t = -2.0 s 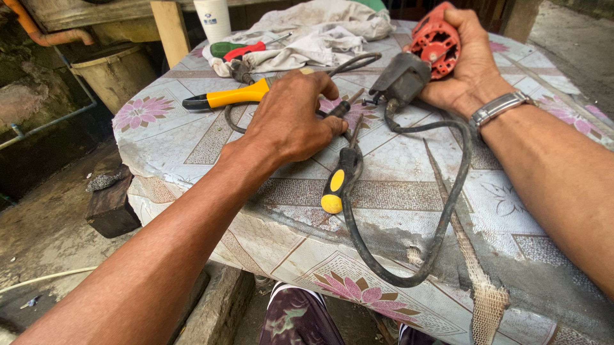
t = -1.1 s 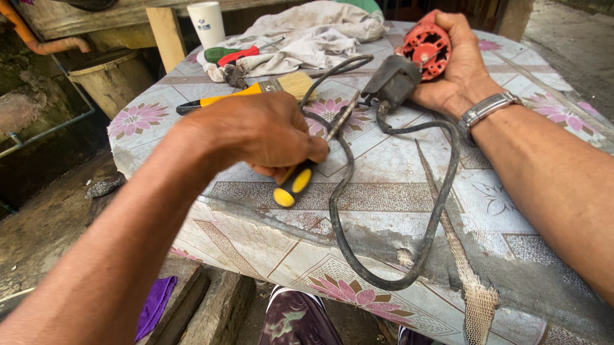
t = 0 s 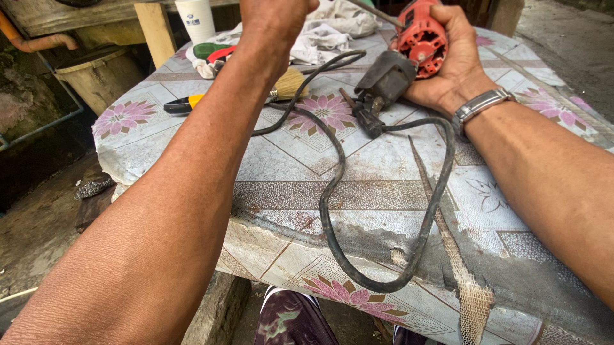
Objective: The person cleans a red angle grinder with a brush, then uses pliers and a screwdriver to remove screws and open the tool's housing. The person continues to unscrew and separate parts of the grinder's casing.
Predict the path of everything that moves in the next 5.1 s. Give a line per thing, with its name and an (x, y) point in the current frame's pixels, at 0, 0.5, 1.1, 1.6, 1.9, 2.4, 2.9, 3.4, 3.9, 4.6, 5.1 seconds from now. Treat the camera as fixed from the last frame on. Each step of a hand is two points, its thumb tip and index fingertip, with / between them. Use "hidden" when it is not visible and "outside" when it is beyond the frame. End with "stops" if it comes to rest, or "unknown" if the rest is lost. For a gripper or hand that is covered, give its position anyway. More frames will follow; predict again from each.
red angle grinder: (421, 38) (420, 38) (419, 38) (422, 38) (421, 35) (421, 36) (435, 36) (429, 35) (424, 30) stops
yellow and black screwdriver: (369, 10) (375, 11) (315, 67) (327, 98) (324, 97) (346, 105) (326, 82) (349, 99) stops
green-handled screwdriver: (215, 49) (215, 49) (215, 49) (215, 49) (215, 49) (215, 49) (215, 49) hidden hidden (224, 45) outside
left hand: outside/(306, 2) (306, 3)/(301, 6) (301, 71)/(294, 64) (329, 112)/(331, 100) (342, 111)/(331, 97) (361, 109)/(350, 92) (335, 93)/(339, 84) (238, 25)/(238, 29) (221, 46)/(206, 41) (214, 42)/(199, 44) outside
right hand: (432, 6)/(413, 19) (431, 3)/(411, 17) (430, 8)/(410, 21) (434, 7)/(412, 18) (435, 5)/(412, 17) (435, 2)/(410, 16) outside/(423, 14) (443, 5)/(416, 19) outside/(406, 18) stops

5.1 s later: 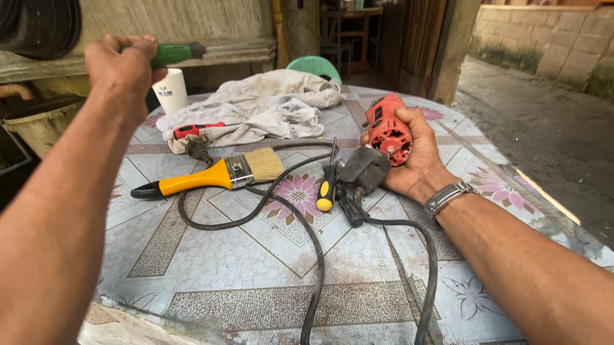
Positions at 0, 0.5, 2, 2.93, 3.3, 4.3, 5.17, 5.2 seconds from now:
red angle grinder: (389, 127) (388, 128) (385, 114) (386, 106) (396, 122) (404, 130) (430, 132) (431, 132)
green-handled screwdriver: (177, 53) (232, 64) (242, 60) (202, 79) (208, 88) (216, 72) (272, 74) (272, 73)
left hand: (152, 38)/(148, 44) (207, 30)/(210, 46) (214, 9)/(219, 18) (164, 51)/(151, 36) (154, 41)/(158, 36) (171, 20)/(162, 10) (233, 31)/(207, 2) (238, 29)/(214, 5)
right hand: (398, 108)/(374, 117) (395, 112)/(368, 118) (392, 105)/(366, 113) (377, 93)/(370, 100) (391, 108)/(380, 113) (414, 111)/(383, 125) (442, 112)/(406, 124) (443, 112)/(406, 123)

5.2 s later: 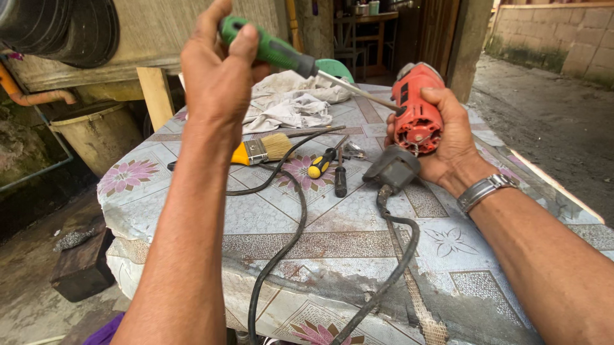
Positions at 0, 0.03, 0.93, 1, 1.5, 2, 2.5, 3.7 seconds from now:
red angle grinder: (417, 107) (418, 108) (416, 106) (414, 106) (413, 109) (411, 109) (417, 102) (398, 109)
green-handled screwdriver: (279, 53) (280, 52) (280, 40) (281, 40) (284, 43) (289, 30) (372, 38) (341, 111)
left hand: (250, 21)/(231, 0) (254, 19)/(235, 2) (260, 12)/(256, 13) (261, 9)/(249, 15) outside/(248, 11) outside (390, 64)/(378, 70) (337, 135)/(329, 137)

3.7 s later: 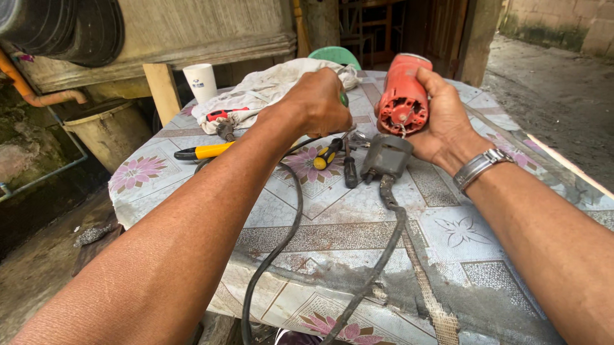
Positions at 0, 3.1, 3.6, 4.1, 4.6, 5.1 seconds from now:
red angle grinder: (404, 94) (401, 78) (396, 76) (369, 75) (349, 70) (349, 70)
green-handled screwdriver: (343, 99) hidden hidden (236, 25) (179, 100) (190, 127)
right hand: (420, 68)/(396, 78) (386, 66)/(384, 82) (374, 67)/(381, 78) (343, 74)/(374, 77) (324, 89)/(357, 78) (324, 88)/(358, 78)

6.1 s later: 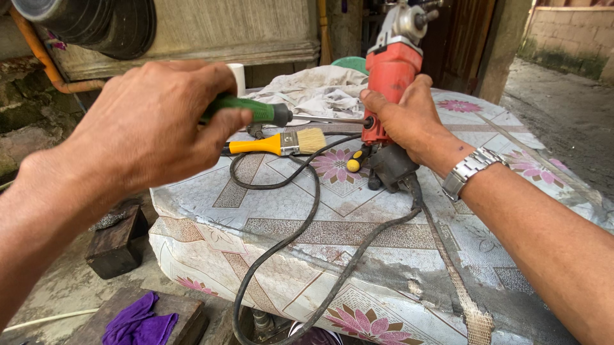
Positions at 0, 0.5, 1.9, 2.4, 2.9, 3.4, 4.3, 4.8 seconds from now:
green-handled screwdriver: (252, 111) (252, 115) (255, 105) (260, 100) (259, 106) (262, 105) (259, 107) (269, 115)
left hand: (244, 114)/(218, 108) (258, 134)/(231, 100) (246, 111)/(221, 101) (264, 110)/(231, 95) (262, 98)/(233, 96) (268, 92)/(237, 93) (271, 95)/(241, 104) (278, 101)/(242, 123)

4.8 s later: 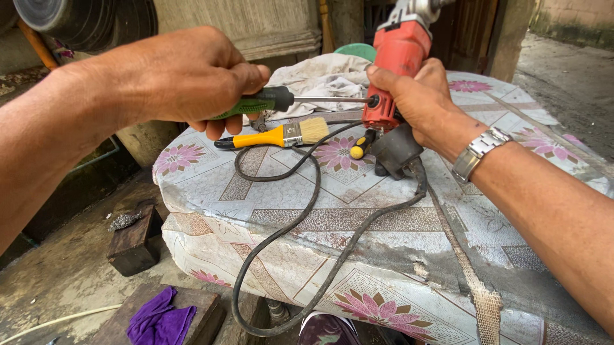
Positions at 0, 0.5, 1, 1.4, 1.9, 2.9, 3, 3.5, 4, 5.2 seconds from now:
red angle grinder: (397, 60) (404, 58) (410, 60) (420, 59) (417, 63) (415, 66) (417, 64) (409, 67) (384, 67) (419, 62)
green-handled screwdriver: (259, 101) (262, 104) (258, 116) (367, 78) (367, 74) (342, 113) (336, 105) (343, 123) (321, 137) hidden
left hand: (266, 85)/(233, 111) (278, 82)/(255, 122) (298, 116)/(270, 141) (389, 98)/(376, 99) (386, 85)/(374, 86) (345, 128)/(337, 130) (343, 124)/(333, 127) (345, 124)/(331, 123) (340, 56)/(355, 95) (407, 60)/(389, 88)
right hand: (370, 70)/(389, 66) (378, 69)/(394, 63) (382, 64)/(392, 68) (390, 63)/(396, 70) (391, 64)/(400, 71) (408, 60)/(405, 55) (411, 60)/(406, 55) (405, 54)/(400, 47) (386, 37)/(377, 29) outside/(419, 20)

